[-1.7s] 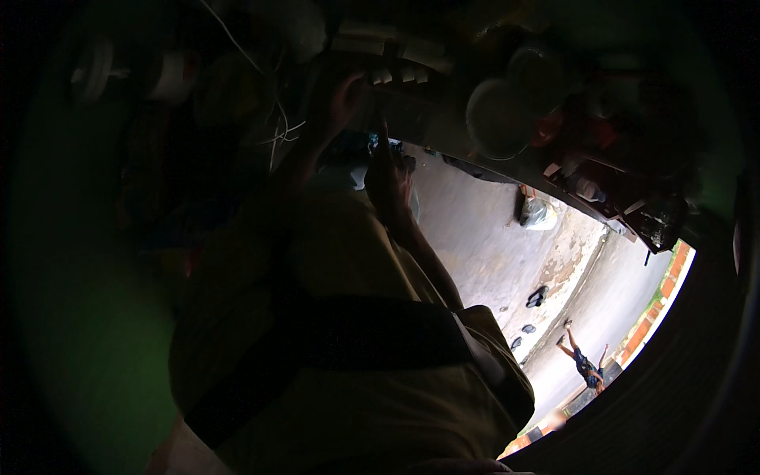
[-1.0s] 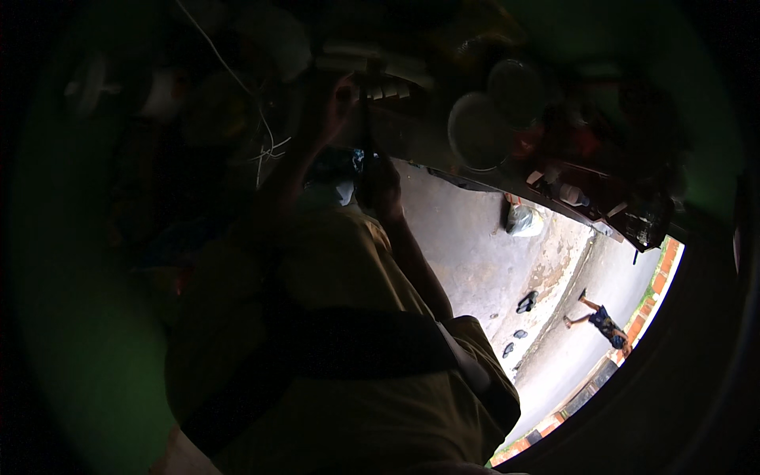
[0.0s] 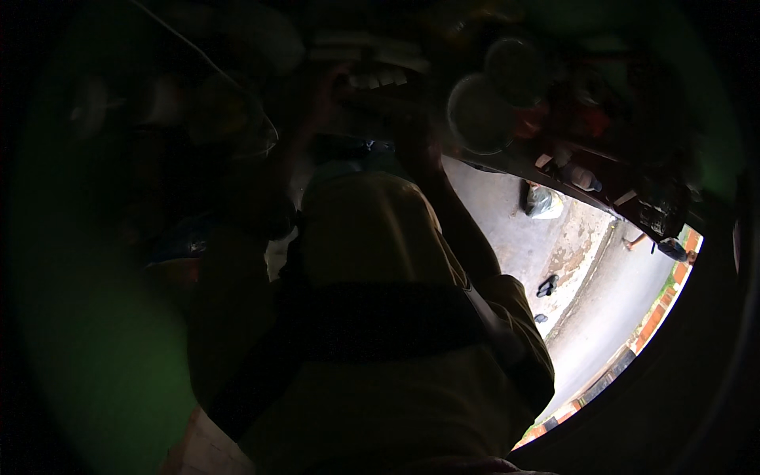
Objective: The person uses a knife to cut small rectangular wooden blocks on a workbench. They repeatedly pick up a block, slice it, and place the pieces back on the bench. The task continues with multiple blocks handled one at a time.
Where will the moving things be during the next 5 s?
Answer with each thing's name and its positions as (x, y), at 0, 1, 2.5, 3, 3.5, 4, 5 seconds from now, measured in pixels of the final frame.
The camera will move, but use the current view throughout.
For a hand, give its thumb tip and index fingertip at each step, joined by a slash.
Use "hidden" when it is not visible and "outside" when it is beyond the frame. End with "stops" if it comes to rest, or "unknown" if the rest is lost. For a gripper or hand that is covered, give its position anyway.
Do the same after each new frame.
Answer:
dark-bladed knife: (382, 116) hidden hidden hidden hidden (399, 121) hidden
bunch of small pale cut pieces: (378, 78) (364, 91) (374, 90) (382, 87) (394, 95) (438, 94) (484, 71)
left hand: (350, 87)/(349, 68) (357, 94)/(351, 81) (371, 95)/(361, 80) (380, 89)/(378, 76) (389, 94)/(389, 76) (429, 94)/(428, 71) (491, 77)/(485, 67)
right hand: (398, 132)/(397, 122) (374, 97)/(388, 75) (368, 97)/(369, 73) (370, 100)/(374, 75) (393, 100)/(396, 88) (445, 106)/(450, 85) (517, 77)/(518, 62)

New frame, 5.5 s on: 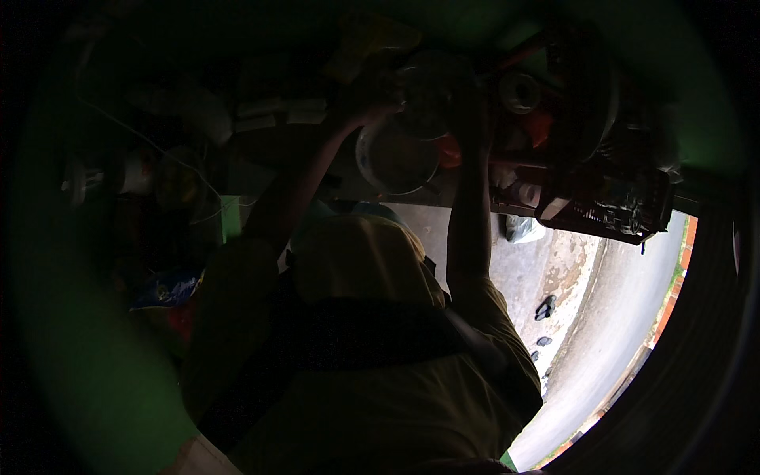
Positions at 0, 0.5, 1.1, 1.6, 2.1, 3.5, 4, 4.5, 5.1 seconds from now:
dark-bladed knife: (317, 175) (317, 175) (317, 175) (317, 175) (317, 175) (317, 175) (317, 175) (327, 174) (337, 206)
pale rectangular strip: (255, 123) (255, 123) (255, 123) (255, 123) (255, 123) (255, 123) (272, 115) (263, 125) (267, 124)
left hand: (404, 104)/(400, 86) (411, 100)/(413, 81) (425, 94)/(421, 75) (409, 80)/(411, 80) (409, 89)/(410, 82) (266, 131)/(265, 119) (286, 106)/(284, 83) (277, 131)/(271, 114) (281, 126)/(278, 114)
right hand: (440, 102)/(445, 89) (439, 101)/(446, 84) (426, 100)/(435, 82) (435, 101)/(441, 87) (435, 96)/(446, 84) (386, 185)/(388, 174) (314, 195)/(313, 176) (329, 181)/(322, 165) (340, 232)/(343, 216)

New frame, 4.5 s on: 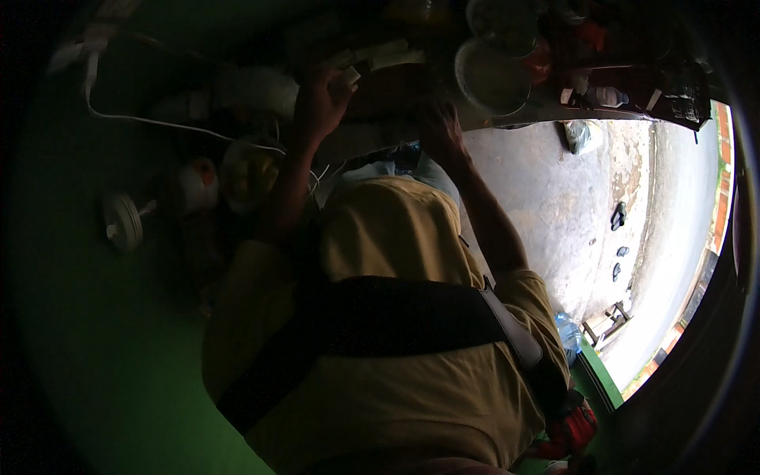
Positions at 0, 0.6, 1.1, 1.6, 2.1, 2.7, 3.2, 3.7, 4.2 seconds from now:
dark-bladed knife: (418, 116) (442, 144) (437, 131) (447, 132) (419, 120) (413, 124) (410, 122) (416, 126) (404, 127)
pale rectangular strip: (342, 80) (341, 79) (334, 81) (395, 67) (380, 87) (380, 85) (381, 86) (379, 86) (373, 90)
left hand: (351, 86)/(337, 72) (350, 82)/(344, 71) (350, 47)/(344, 28) (394, 74)/(391, 59) (386, 95)/(377, 81) (383, 95)/(383, 83) (381, 95)/(379, 83) (381, 95)/(378, 84) (376, 99)/(375, 91)
right hand: (424, 122)/(413, 107) (455, 168)/(452, 151) (446, 161)/(444, 145) (458, 172)/(460, 159) (432, 160)/(431, 128) (422, 163)/(420, 127) (422, 166)/(416, 126) (425, 171)/(423, 136) (416, 172)/(413, 135)

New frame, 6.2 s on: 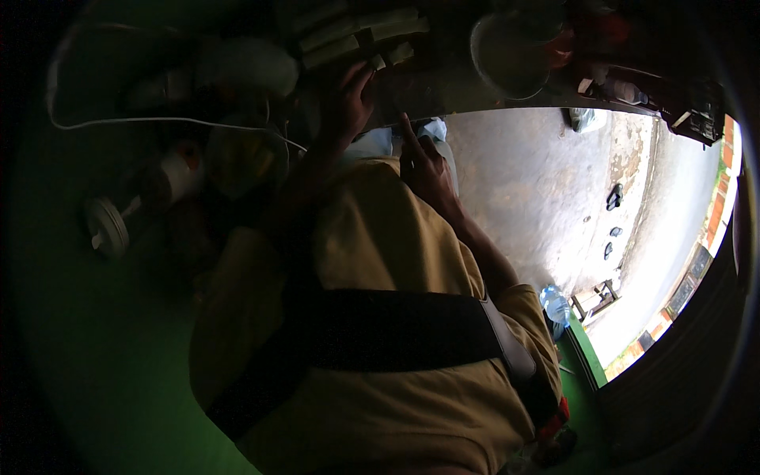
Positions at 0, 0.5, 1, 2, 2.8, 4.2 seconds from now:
left hand: (368, 83)/(370, 70) (363, 81)/(365, 63) (360, 79)/(356, 72) (355, 79)/(355, 68) (370, 72)/(360, 58) (371, 71)/(366, 69)
right hand: (405, 158)/(405, 116) (407, 155)/(406, 113) (402, 154)/(400, 115) (398, 154)/(396, 110) (409, 145)/(410, 110) (420, 69)/(423, 44)

